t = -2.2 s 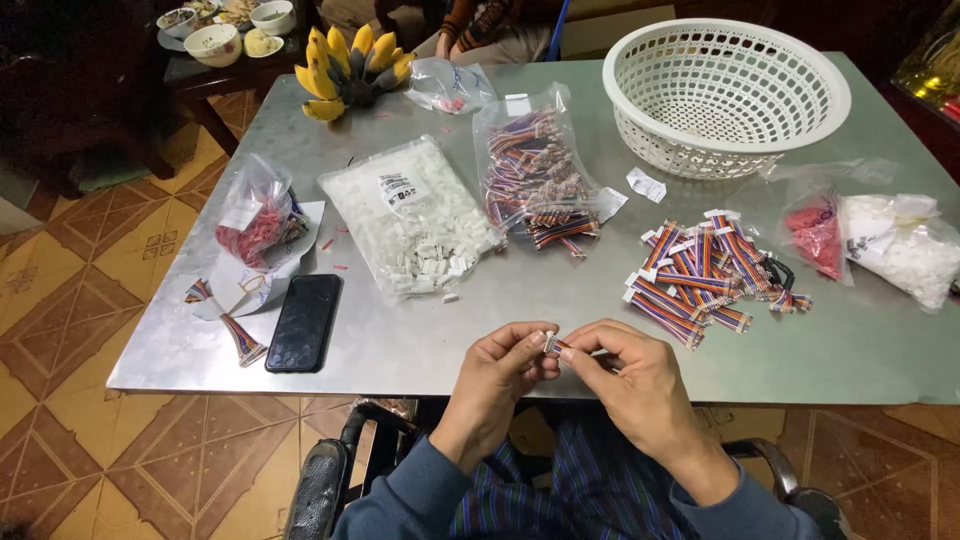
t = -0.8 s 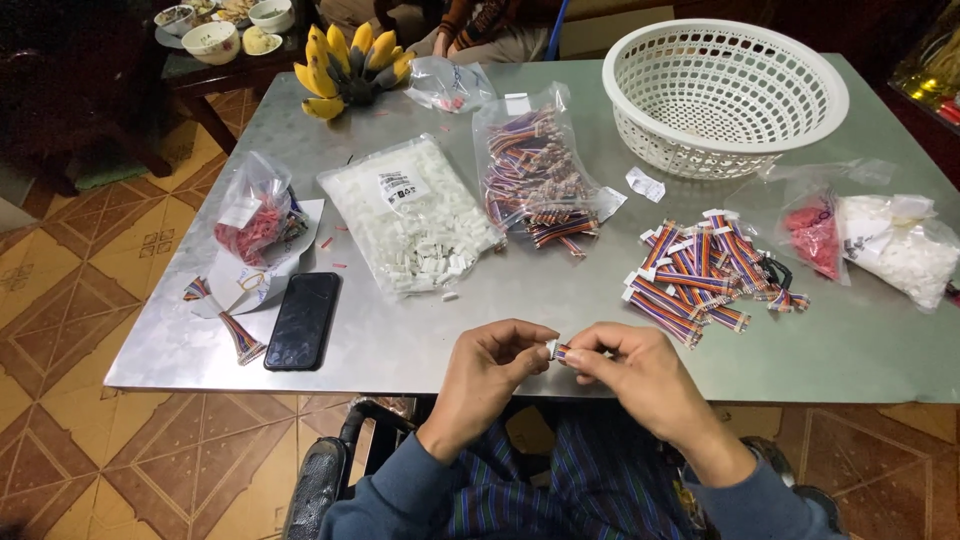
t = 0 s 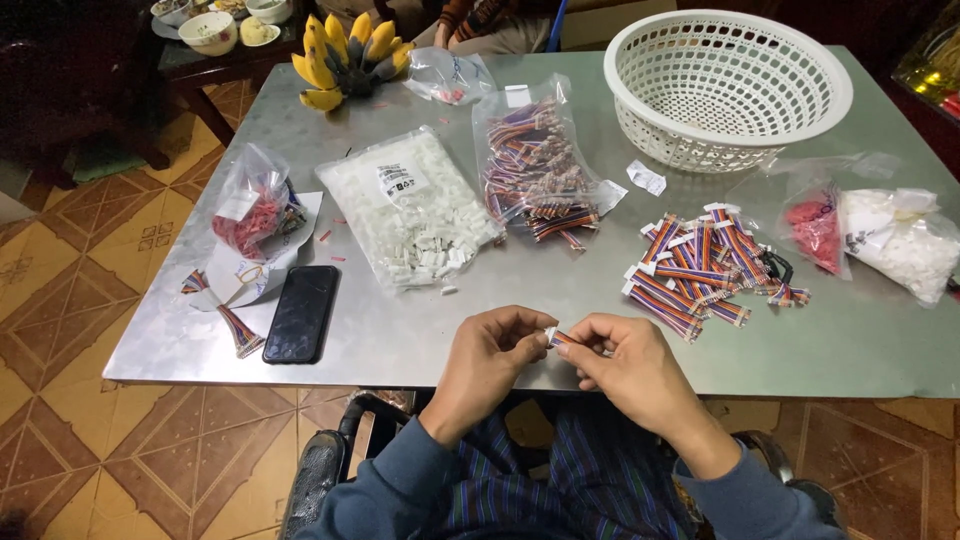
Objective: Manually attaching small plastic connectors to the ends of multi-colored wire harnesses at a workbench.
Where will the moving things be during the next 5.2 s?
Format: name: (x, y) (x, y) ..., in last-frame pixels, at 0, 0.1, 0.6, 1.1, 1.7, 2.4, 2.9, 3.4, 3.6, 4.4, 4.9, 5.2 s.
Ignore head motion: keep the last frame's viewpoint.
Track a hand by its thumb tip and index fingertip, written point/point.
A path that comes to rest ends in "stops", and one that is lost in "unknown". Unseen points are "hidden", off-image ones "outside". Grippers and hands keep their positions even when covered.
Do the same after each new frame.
multi-colored wire harness: (564, 341) (565, 342) (562, 344) (554, 342) (552, 339) (559, 339) (556, 342) (590, 321) (588, 323) (582, 331) (585, 349) (581, 335)
small white plastic connector: (550, 336) (553, 338) (550, 343) (544, 338) (546, 336) (548, 335) (550, 335) (580, 314) (579, 315) (576, 322) hidden hidden
left hand: (547, 339)/(553, 321) (550, 343)/(556, 326) (548, 345)/(557, 329) (543, 325)/(543, 347) (545, 325)/(543, 351) (551, 326)/(551, 349) (544, 321)/(542, 349) (555, 255)/(549, 221) (538, 230)/(543, 228) (569, 315)/(572, 325) (568, 324)/(568, 337) (569, 316)/(564, 335)
right hand: (560, 350)/(559, 355) (563, 354)/(562, 358) (562, 354)/(557, 356) (550, 353)/(553, 352) (556, 343)/(554, 354) (553, 347)/(557, 361) (554, 347)/(558, 366) (587, 325)/(588, 344) (584, 326)/(589, 344) (580, 335)/(582, 348) (578, 334)/(578, 344) (569, 341)/(578, 356)

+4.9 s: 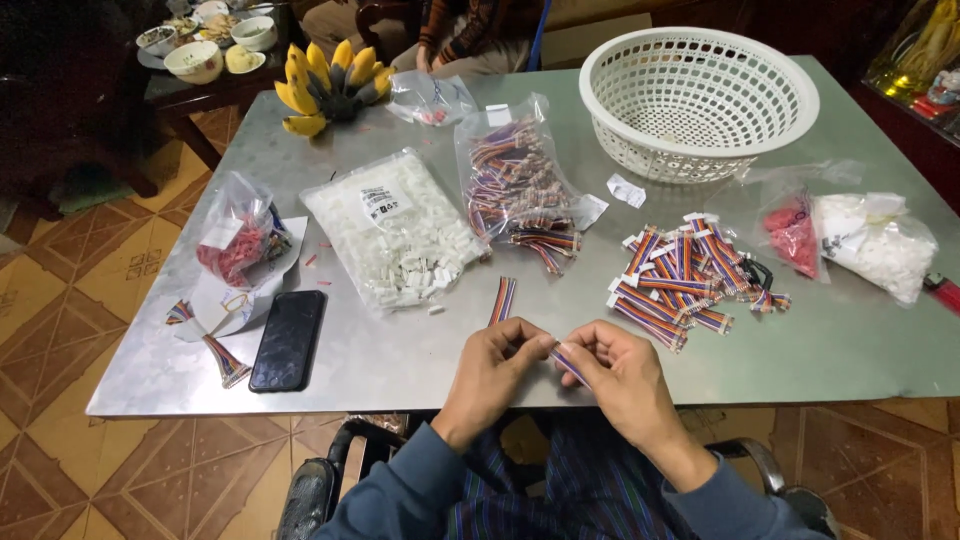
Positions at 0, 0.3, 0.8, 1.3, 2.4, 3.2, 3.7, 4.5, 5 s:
multi-colored wire harness: (569, 363) (564, 349) (635, 310) hidden hidden hidden hidden hidden hidden
multi-colored wire harness: (502, 300) (502, 300) (502, 300) (513, 310) (552, 363) (543, 415) (550, 408) (560, 349) (545, 357)
small white plastic connector: (437, 309) (437, 309) (437, 309) (437, 309) (437, 309) (437, 309) (437, 309) (490, 333) (529, 350)
left hand: (551, 339)/(551, 352) (550, 331)/(546, 351) (517, 346)/(499, 313) (483, 328)/(493, 314) (549, 385)/(524, 316) (545, 367)/(538, 374) (533, 358)/(531, 371) (433, 320)/(429, 330) (524, 345)/(535, 336)
right hand: (560, 349)/(561, 359) (552, 356)/(562, 370) (612, 315)/(614, 312) (584, 340)/(583, 335) (538, 368)/(540, 373) (531, 386)/(534, 396) (531, 379)/(534, 391) (560, 351)/(559, 365) (551, 365)/(547, 373)

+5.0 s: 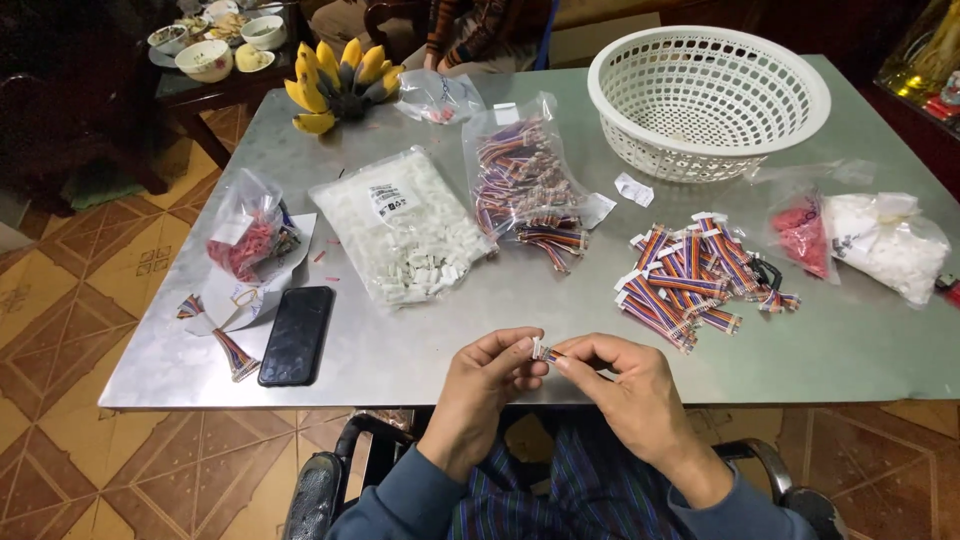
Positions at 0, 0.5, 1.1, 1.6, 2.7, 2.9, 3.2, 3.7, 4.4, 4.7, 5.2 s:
multi-colored wire harness: (554, 354) (554, 360) (558, 367) (562, 369) (573, 369) (562, 363) (561, 362) (558, 360) (558, 362) (556, 364) (544, 362)
small white plastic connector: (537, 348) (542, 354) (545, 364) (550, 366) (546, 355) (547, 360) (547, 359) (547, 356) (545, 358) (544, 363) hidden
left hand: (532, 343)/(543, 334) (539, 347)/(548, 340) (544, 358)/(550, 354) (547, 369)/(553, 353) (546, 356)/(548, 350) (546, 357)/(550, 349) (542, 354)/(549, 347) (544, 355)/(552, 349) (544, 356)/(549, 351) (539, 360)/(550, 354) (537, 345)/(537, 366)
right hand: (559, 362)/(554, 371) (559, 364)/(553, 374) (562, 368)/(566, 392) (563, 369)/(568, 389) (562, 363)/(563, 380) (560, 364)/(560, 378) (555, 361)/(554, 377) (555, 360)/(563, 380) (552, 369)/(553, 379) (551, 374)/(553, 385) (547, 362)/(546, 374)

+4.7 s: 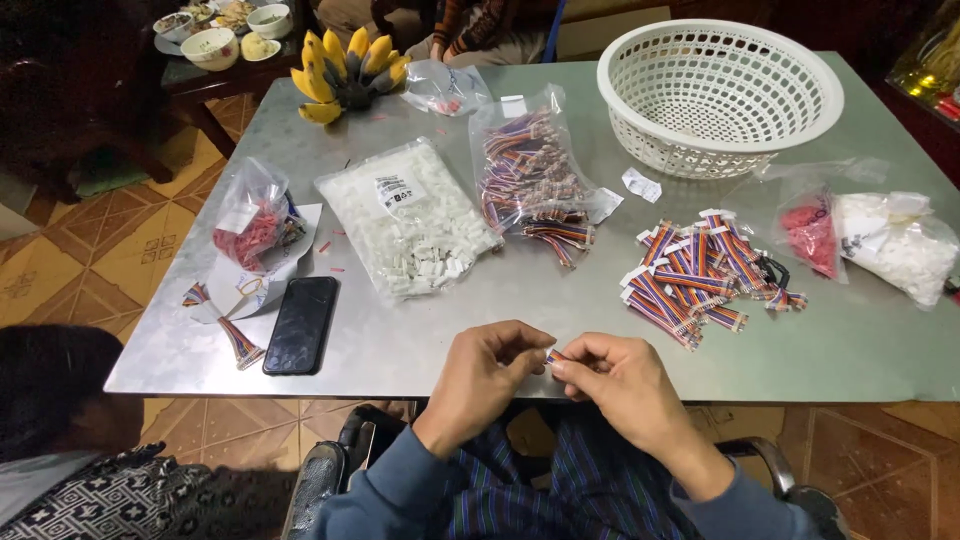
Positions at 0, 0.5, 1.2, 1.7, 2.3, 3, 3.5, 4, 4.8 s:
multi-colored wire harness: (559, 357) (547, 356) (552, 353) (552, 353) (552, 351) (549, 348) (552, 349) (605, 310) (598, 321)
small white plastic connector: (547, 355) hidden hidden hidden hidden (540, 342) (567, 321) (593, 302) (585, 312)
left hand: (543, 353)/(553, 347) (541, 338)/(540, 359) (549, 342)/(548, 363) (540, 335)/(536, 366) (541, 331)/(539, 361) (537, 327)/(534, 360) (542, 328)/(536, 361) (588, 268)/(587, 237) (516, 293)/(519, 273)
right hand: (554, 367)/(556, 378) (550, 355)/(550, 368) (553, 355)/(546, 367) (545, 362)/(548, 369) (546, 362)/(544, 366) (554, 355)/(553, 368) (552, 354)/(555, 377) (602, 318)/(600, 333) (595, 326)/(598, 349)

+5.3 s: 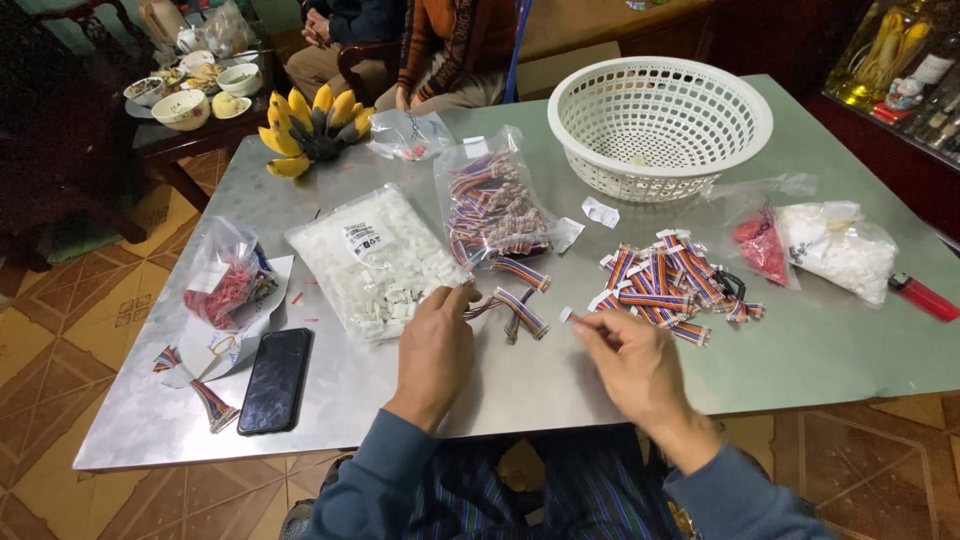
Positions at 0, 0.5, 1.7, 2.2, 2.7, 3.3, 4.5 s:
multi-colored wire harness: (478, 309) (474, 323) (544, 370) (540, 396) (529, 440) (546, 432) (537, 373)
multi-colored wire harness: (521, 310) (546, 324) (509, 315) stops
left hand: (457, 322)/(475, 302) (441, 339)/(467, 324) (540, 394)/(535, 415) (542, 421)/(539, 437) (533, 393)/(529, 401) (532, 387)/(526, 398) (452, 335)/(444, 329)
right hand: (578, 329)/(575, 338) (549, 338)/(544, 328) (530, 388)/(537, 397) (535, 383)/(547, 394) (519, 406)/(527, 424) (527, 403)/(527, 421) (539, 378)/(537, 390)

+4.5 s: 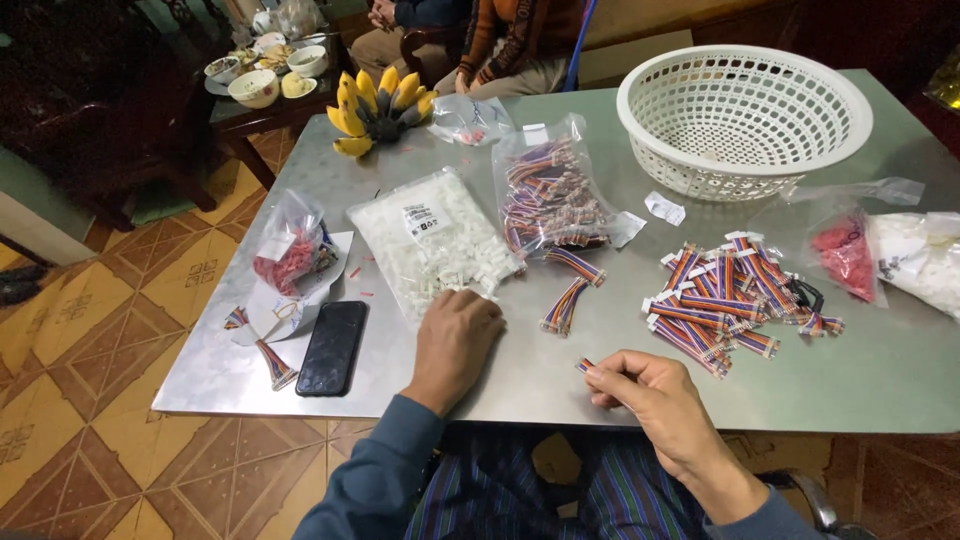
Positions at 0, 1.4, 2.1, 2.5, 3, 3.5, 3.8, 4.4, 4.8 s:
multi-colored wire harness: (590, 368) (585, 377) (588, 385) (589, 386) (587, 386) (587, 384) (585, 385) (573, 387) (574, 384)
left hand: (504, 321)/(496, 315) (564, 364)/(575, 356) (569, 375)/(578, 369) (572, 384)/(581, 373) (569, 382)/(580, 376) (566, 380)/(577, 374) (566, 380)/(576, 374) (563, 366)/(564, 388) (568, 371)/(572, 389)
right hand: (591, 373)/(588, 384) (586, 380)/(581, 391) (591, 387)/(593, 408) (591, 388)/(597, 408) (583, 389)/(582, 401) (581, 390)/(583, 402) (579, 392)/(577, 399) stops

